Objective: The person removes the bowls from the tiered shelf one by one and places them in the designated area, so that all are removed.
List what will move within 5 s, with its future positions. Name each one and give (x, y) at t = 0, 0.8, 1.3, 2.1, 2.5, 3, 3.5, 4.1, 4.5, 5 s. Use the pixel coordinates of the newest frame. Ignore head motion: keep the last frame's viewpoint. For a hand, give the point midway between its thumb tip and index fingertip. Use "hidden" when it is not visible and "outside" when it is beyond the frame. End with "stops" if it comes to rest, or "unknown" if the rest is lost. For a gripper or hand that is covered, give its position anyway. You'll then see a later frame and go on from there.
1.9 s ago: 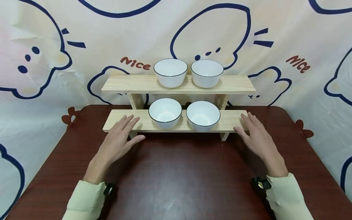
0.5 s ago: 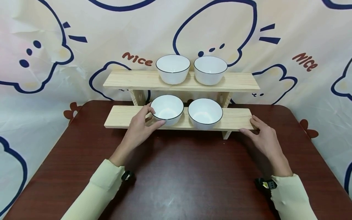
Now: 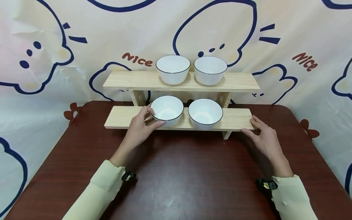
white bowl with black rim: (167, 111) (166, 122) (174, 136) (200, 144) (206, 144) (212, 141) (219, 143) (225, 146) (226, 149) (227, 153)
left hand: (155, 120) (151, 132) (156, 145) (181, 150) (186, 149) (193, 147) (200, 149) (208, 151) (207, 155) (208, 158)

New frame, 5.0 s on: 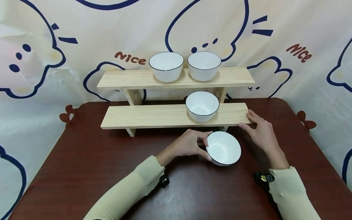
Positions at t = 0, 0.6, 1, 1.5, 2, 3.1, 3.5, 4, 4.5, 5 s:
left hand: (205, 154) (206, 155) (205, 155) (199, 148) (189, 126) (189, 112) (191, 112) (192, 114) stops

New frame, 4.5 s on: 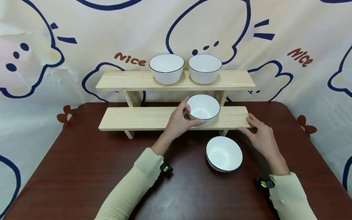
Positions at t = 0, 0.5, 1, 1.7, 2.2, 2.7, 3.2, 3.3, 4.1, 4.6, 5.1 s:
white bowl with black rim: (203, 109) (203, 111) (203, 112) (195, 121) (194, 123) (190, 129) (188, 137) (188, 138) (189, 144) (189, 150) (187, 153)
left hand: (193, 116) (192, 118) (191, 120) (183, 129) (180, 133) (176, 140) (172, 147) (172, 148) (173, 154) (172, 159) (171, 163)

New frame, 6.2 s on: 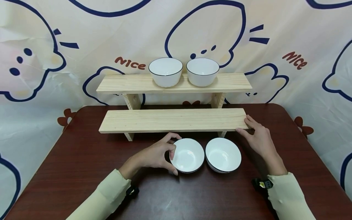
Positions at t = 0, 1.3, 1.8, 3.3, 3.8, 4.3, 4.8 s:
left hand: (170, 167) (165, 127) (158, 106) (155, 81) (154, 76) (156, 74) (160, 75)

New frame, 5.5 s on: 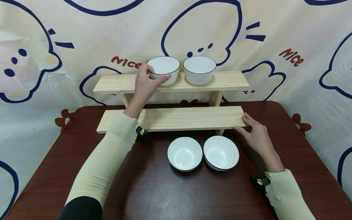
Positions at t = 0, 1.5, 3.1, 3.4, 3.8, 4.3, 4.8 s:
white bowl with black rim: (163, 71) (160, 79) (160, 97) (161, 103) (164, 110) (162, 117) (159, 123)
left hand: (157, 75) (151, 85) (148, 105) (149, 110) (152, 118) (149, 125) (146, 134)

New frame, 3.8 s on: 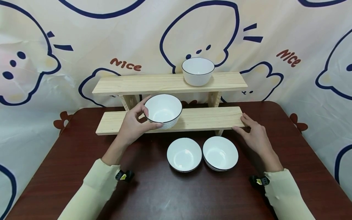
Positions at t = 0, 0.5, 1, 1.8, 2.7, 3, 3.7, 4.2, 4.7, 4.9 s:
white bowl with black rim: (163, 111) (161, 118) (158, 124) (150, 136) (147, 146) (148, 149) (148, 153) stops
left hand: (151, 119) (148, 127) (145, 135) (136, 148) (132, 158) (132, 160) (133, 163) (132, 165) stops

